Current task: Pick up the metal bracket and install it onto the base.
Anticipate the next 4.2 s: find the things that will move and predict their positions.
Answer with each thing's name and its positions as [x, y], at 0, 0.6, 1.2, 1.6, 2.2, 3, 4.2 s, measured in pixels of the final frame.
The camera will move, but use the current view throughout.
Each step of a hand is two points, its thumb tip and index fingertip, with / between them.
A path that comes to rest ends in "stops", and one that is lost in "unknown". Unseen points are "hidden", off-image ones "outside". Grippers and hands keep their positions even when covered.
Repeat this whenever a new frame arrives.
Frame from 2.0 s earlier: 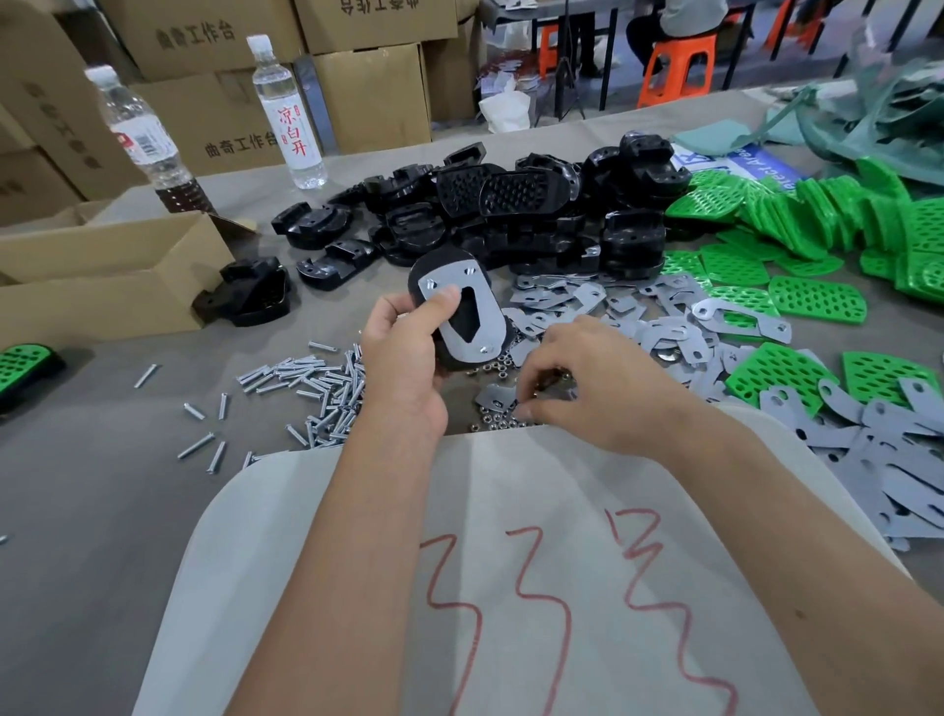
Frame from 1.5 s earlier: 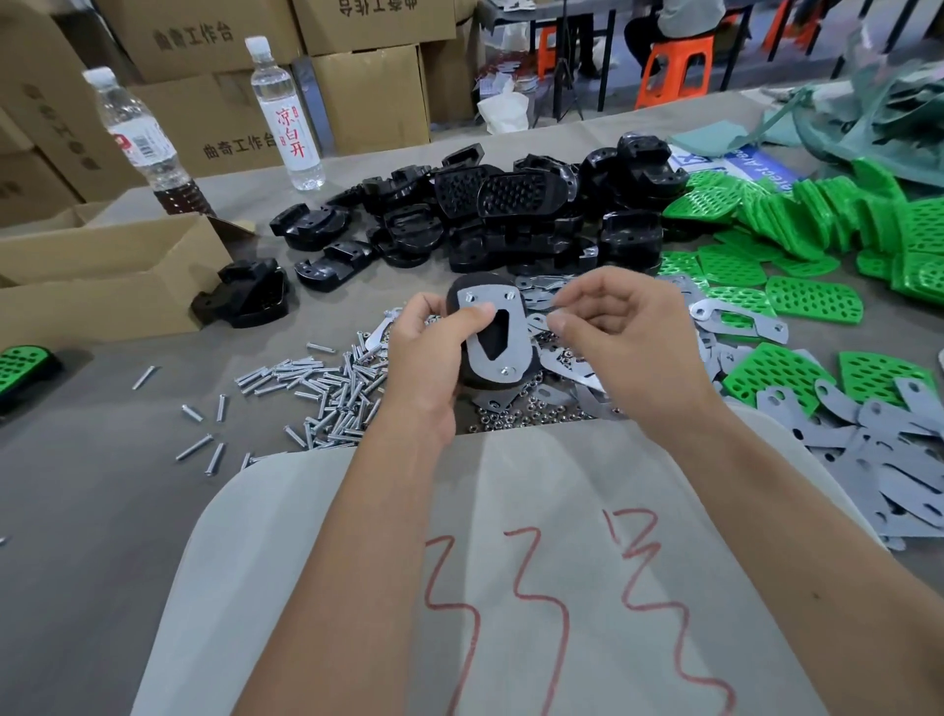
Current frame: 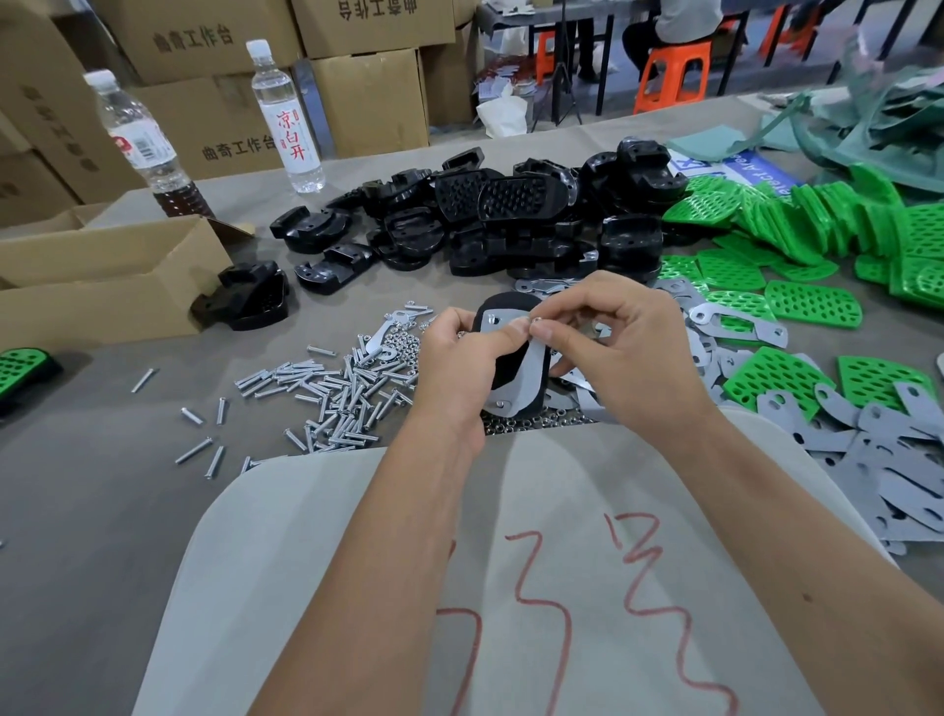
right hand: [533, 328]/[533, 316] [538, 325]/[535, 314] [548, 324]/[534, 312] [545, 336]/[542, 333] [533, 341]/[535, 331] [538, 343]/[541, 340] [535, 329]/[539, 325]

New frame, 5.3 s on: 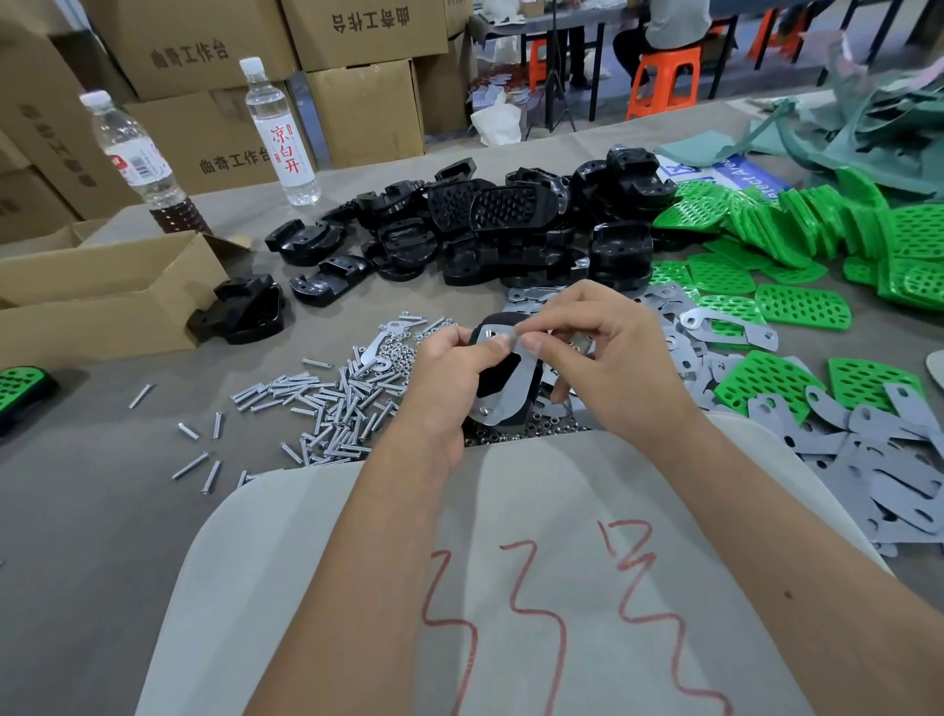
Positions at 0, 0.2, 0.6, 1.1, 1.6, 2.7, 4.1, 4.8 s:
black plastic base with metal bracket: [503, 373] [508, 373] [506, 372] [506, 370] [466, 303] [437, 306] [472, 323] [539, 297]
small metal nut: hidden hidden hidden hidden hidden hidden [540, 312] [582, 297]
left hand: [509, 341]/[497, 346] [513, 343]/[497, 350] [509, 340]/[500, 345] [507, 339]/[496, 346] [472, 318]/[450, 309] [442, 312]/[411, 310] [459, 314]/[473, 280] [486, 299]/[511, 289]
right hand: [525, 340]/[519, 332] [517, 341]/[537, 350] [529, 334]/[525, 337] [518, 356]/[530, 329] [519, 367]/[525, 362] [498, 384]/[486, 377] [534, 325]/[543, 307] [580, 304]/[582, 297]

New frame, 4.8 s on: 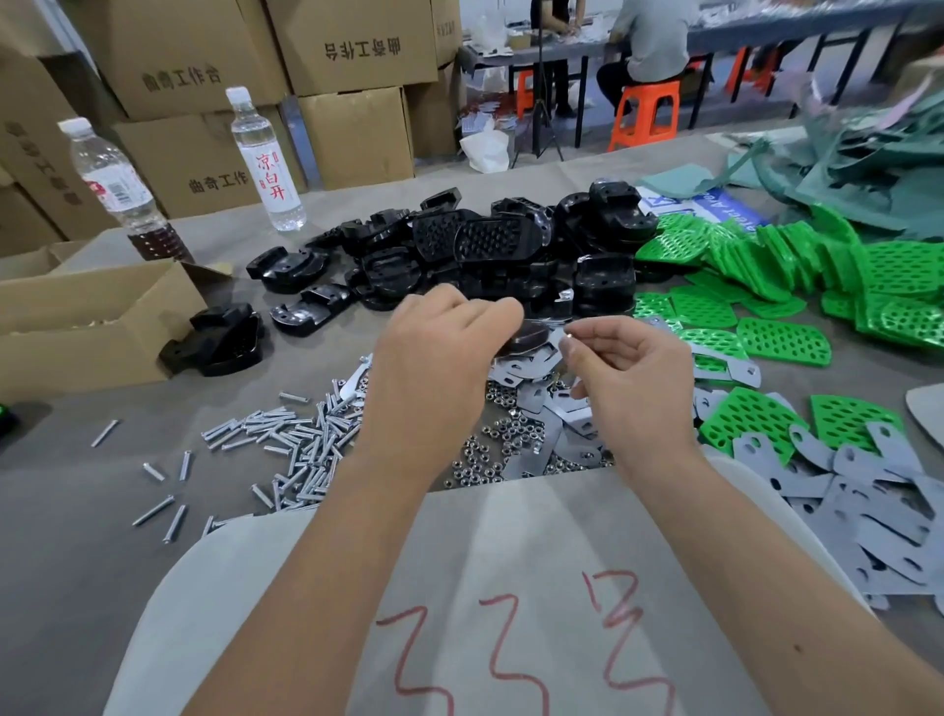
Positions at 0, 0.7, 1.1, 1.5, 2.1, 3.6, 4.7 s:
black plastic base with metal bracket: [521, 335] [481, 401] [481, 408] [485, 418] [483, 411] [489, 410] [479, 406]
small metal nut: [565, 334] [506, 367] [502, 377] [508, 385] [493, 373] [496, 372] hidden
left hand: [467, 337]/[492, 327] [490, 376]/[462, 379] [502, 385]/[466, 384] [506, 393]/[474, 389] [493, 385]/[471, 386] [494, 381]/[463, 392] [469, 374]/[476, 390]
right hand: [563, 341]/[564, 334] [512, 377]/[510, 365] [511, 380]/[503, 375] [510, 393]/[517, 388] [500, 376]/[498, 367] [505, 376]/[499, 373] [503, 368]/[521, 383]

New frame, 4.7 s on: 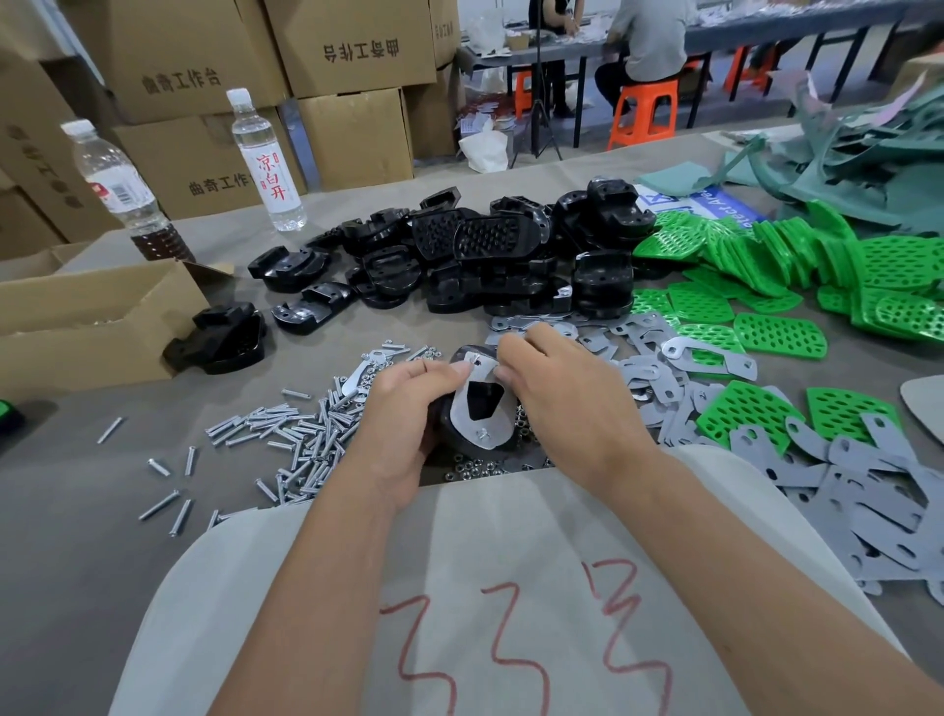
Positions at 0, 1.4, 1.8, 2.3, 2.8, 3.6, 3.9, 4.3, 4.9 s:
black plastic base with metal bracket: [479, 400] [446, 368] [447, 383] [493, 421] [492, 425] [491, 424] [492, 422] [495, 423] [499, 425]
left hand: [470, 369]/[476, 385] [430, 353]/[429, 347] [434, 351]/[438, 360] [487, 381]/[495, 392] [484, 375]/[495, 395] [489, 381]/[501, 396] [493, 383]/[505, 397] [488, 375]/[503, 398] [495, 388]/[505, 401]
right hand: [503, 362]/[521, 377] [504, 404]/[509, 404] [524, 372]/[527, 378] [496, 376]/[500, 368] [500, 388]/[501, 375] [497, 384]/[501, 376] [494, 386]/[491, 374] [503, 385]/[500, 375] [501, 382]/[505, 370]

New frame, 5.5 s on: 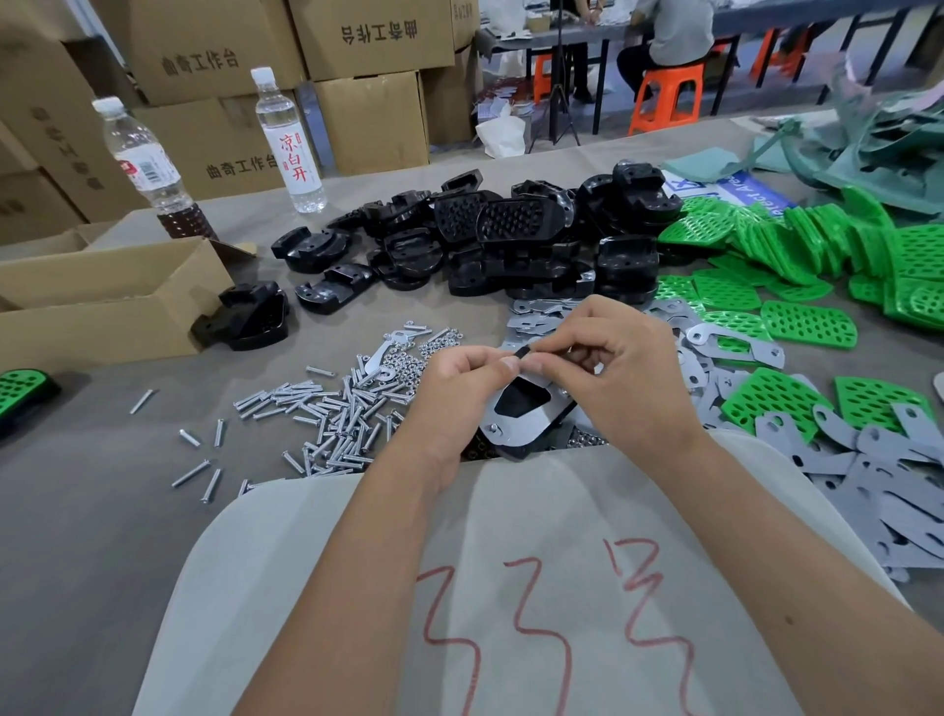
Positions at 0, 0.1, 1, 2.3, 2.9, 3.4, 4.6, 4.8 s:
black plastic base with metal bracket: [522, 403] [523, 402] [501, 373] [506, 394] [510, 400] stops
small metal nut: hidden hidden [559, 339] [522, 344] [519, 360] stops
left hand: [520, 366]/[538, 376] [511, 368]/[532, 374] [473, 345]/[494, 350] [498, 354]/[509, 369] [505, 358]/[512, 382] [510, 362]/[516, 380] [512, 357]/[514, 352] [511, 361]/[515, 357]
right hand: [525, 359]/[532, 351] [529, 359]/[527, 346] [563, 349]/[557, 358] [524, 352]/[526, 335] [525, 365]/[523, 354] [532, 358]/[518, 356] [528, 360]/[518, 345] [518, 363]/[533, 360]

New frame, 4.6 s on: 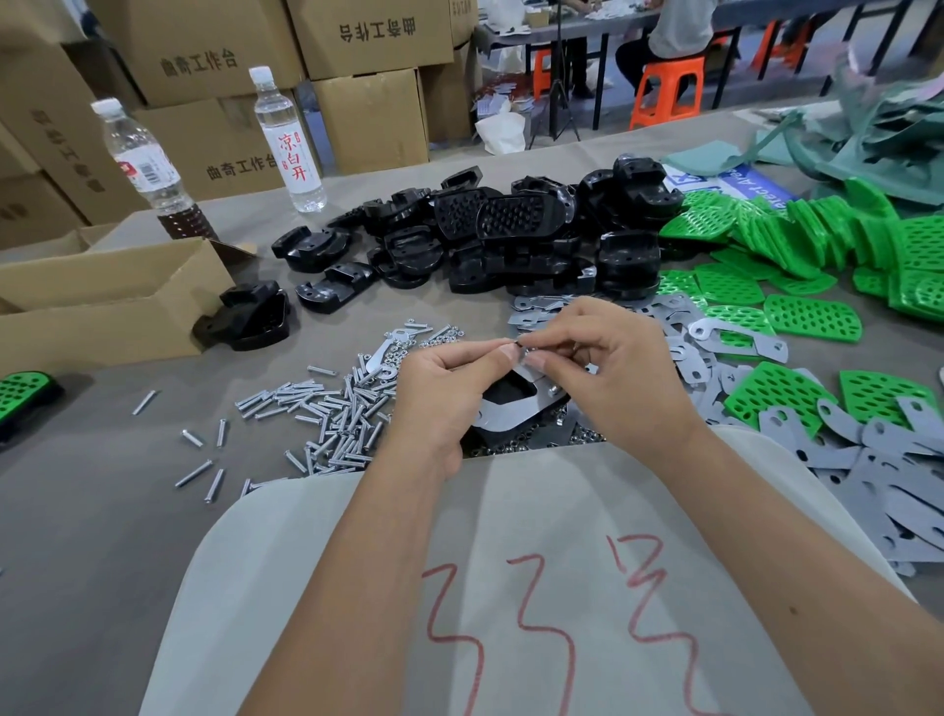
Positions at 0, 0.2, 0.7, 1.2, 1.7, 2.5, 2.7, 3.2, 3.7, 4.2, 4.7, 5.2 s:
black plastic base with metal bracket: [513, 394] [517, 398] [514, 391] [514, 382] [507, 392] [538, 387] [540, 387] [535, 388] [461, 348] [459, 354] [484, 346] [488, 347]
left hand: [513, 354]/[516, 349] [513, 357]/[516, 354] [508, 351]/[501, 348] [500, 349]/[494, 349] [509, 344]/[490, 356] [536, 358]/[511, 341] [535, 359]/[513, 339] [533, 359]/[515, 339] [465, 346]/[453, 316] [455, 371]/[452, 334] [490, 370]/[483, 341] [490, 369]/[493, 350]
right hand: [530, 357]/[519, 342] [519, 360]/[535, 357] [524, 349]/[531, 347] [555, 314]/[557, 355] [522, 349]/[515, 351] [542, 329]/[551, 344] [539, 320]/[554, 346] [537, 324]/[549, 347] [503, 422]/[527, 416] [498, 411]/[519, 416] [530, 356]/[517, 345] [517, 372]/[525, 362]

